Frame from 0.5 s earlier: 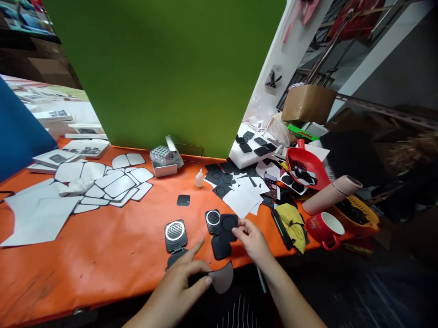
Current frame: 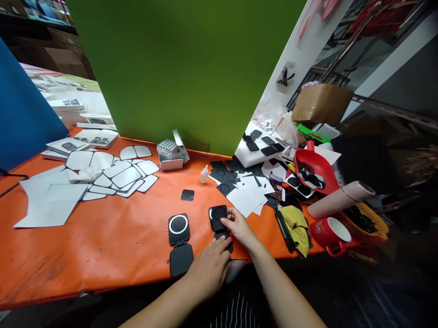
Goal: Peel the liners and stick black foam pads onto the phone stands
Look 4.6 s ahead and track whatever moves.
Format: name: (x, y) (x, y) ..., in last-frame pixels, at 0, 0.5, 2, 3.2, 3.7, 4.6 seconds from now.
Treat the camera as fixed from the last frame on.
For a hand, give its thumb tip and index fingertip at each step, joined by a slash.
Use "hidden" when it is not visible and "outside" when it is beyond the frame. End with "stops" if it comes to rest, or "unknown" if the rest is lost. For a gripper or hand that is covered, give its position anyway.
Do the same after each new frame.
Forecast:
black foam pad: hidden hidden hidden (194, 238) (214, 224) (178, 229)
white backing liner: (233, 270) (234, 267) (234, 263) (165, 222) (100, 177) (100, 177)
left hand: (228, 263)/(233, 260) (228, 262)/(232, 261) (229, 262)/(233, 262) (153, 211)/(157, 215) (171, 278)/(181, 262) (179, 278)/(191, 264)
right hand: (222, 219)/(223, 215) (221, 219)/(222, 215) (219, 219)/(219, 214) (219, 238)/(214, 237) (222, 227)/(225, 217) (184, 227)/(185, 219)

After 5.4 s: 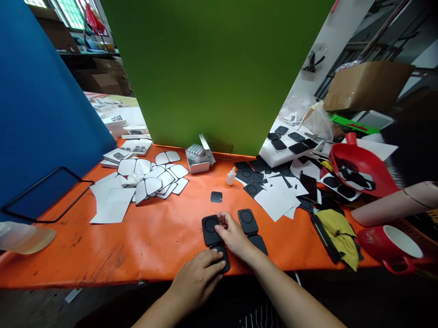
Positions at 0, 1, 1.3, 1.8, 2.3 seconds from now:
black folding phone stand: (252, 234) (252, 234) (252, 234) (251, 247) (250, 231)
left hand: (217, 276)/(228, 263) (217, 275)/(227, 263) (217, 275)/(228, 265) (214, 272)/(220, 258) (219, 256)/(214, 227)
right hand: (218, 227)/(216, 219) (218, 227)/(216, 218) (217, 228)/(212, 220) (238, 215)/(236, 214) (249, 228)/(255, 214)

